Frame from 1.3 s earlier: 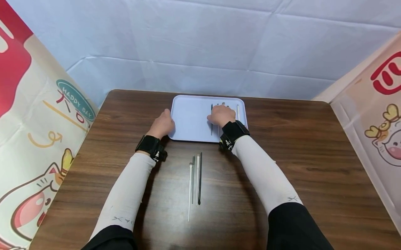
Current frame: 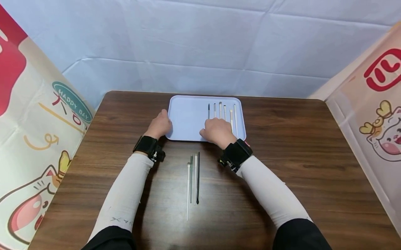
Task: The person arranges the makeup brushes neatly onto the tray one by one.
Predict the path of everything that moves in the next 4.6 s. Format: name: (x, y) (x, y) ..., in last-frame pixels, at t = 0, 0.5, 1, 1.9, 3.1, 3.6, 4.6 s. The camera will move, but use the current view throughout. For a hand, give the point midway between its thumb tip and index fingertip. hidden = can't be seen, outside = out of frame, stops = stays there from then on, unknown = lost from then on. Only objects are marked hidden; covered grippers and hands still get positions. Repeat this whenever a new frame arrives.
right hand: (212, 133) (212, 142) (212, 151) (210, 162) (205, 166) (206, 167) (210, 173)

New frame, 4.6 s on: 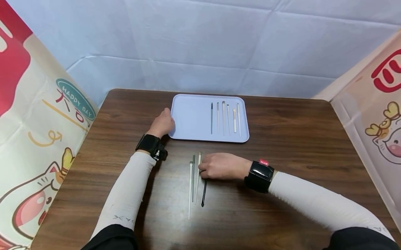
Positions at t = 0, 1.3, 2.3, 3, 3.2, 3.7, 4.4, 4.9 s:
black makeup brush: (206, 182) (202, 127) (202, 118) stops
right hand: (213, 172) (212, 136) (207, 119) (207, 118) (208, 119) (208, 119) (208, 119) (211, 117)

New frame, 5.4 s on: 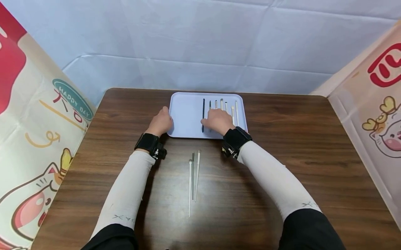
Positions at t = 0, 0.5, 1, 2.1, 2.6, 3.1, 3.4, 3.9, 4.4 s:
cream makeup brush: (197, 174) (197, 174) (197, 174) (198, 176) (199, 176) (199, 172) (197, 165) (192, 150) (192, 133)
right hand: (212, 123) (211, 139) (210, 155) (206, 175) (206, 174) (206, 169) (205, 163) (199, 149) (199, 130)

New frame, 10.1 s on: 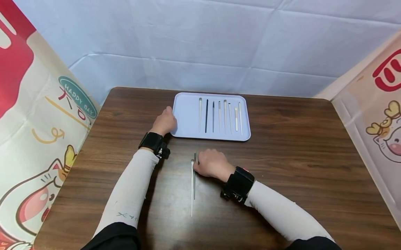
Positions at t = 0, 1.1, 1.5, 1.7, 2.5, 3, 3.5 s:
gray-green makeup brush: (195, 176) (197, 175) (197, 171) (197, 166) (193, 148) (192, 135) (191, 124)
right hand: (204, 166) (202, 171) (203, 168) (202, 164) (198, 142) (197, 128) (196, 118)

